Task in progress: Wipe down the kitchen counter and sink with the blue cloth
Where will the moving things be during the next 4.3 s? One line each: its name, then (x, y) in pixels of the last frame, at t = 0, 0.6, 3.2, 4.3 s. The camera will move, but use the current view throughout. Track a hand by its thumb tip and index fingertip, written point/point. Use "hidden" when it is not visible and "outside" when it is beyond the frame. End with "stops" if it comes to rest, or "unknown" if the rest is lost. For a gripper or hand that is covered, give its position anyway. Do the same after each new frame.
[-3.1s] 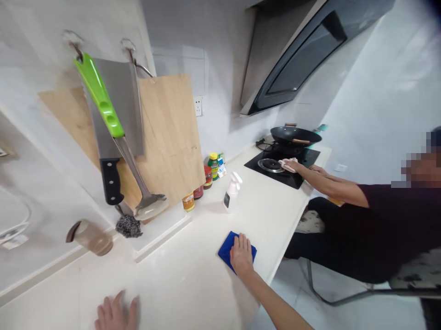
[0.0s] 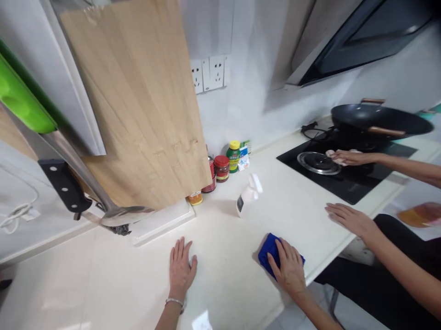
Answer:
blue cleaning cloth: (278, 256) (277, 254) (246, 249) outside
left hand: (192, 257)/(191, 243) (193, 255)/(190, 242) outside outside
right hand: (270, 256)/(277, 240) (269, 253)/(275, 237) (231, 254)/(233, 234) outside/(202, 327)

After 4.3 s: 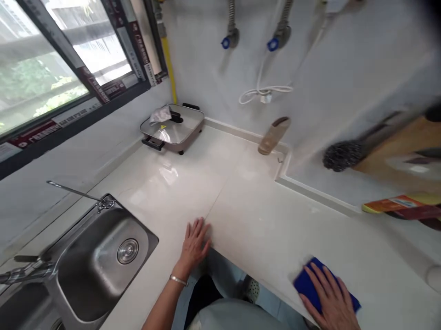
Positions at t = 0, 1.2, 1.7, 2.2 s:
blue cleaning cloth: (322, 291) (203, 224) (231, 162) (206, 147)
left hand: (206, 239)/(205, 223) (157, 252)/(151, 239) unknown
right hand: (301, 293)/(306, 266) (194, 239)/(189, 219) (221, 165)/(225, 155) (195, 148)/(204, 140)

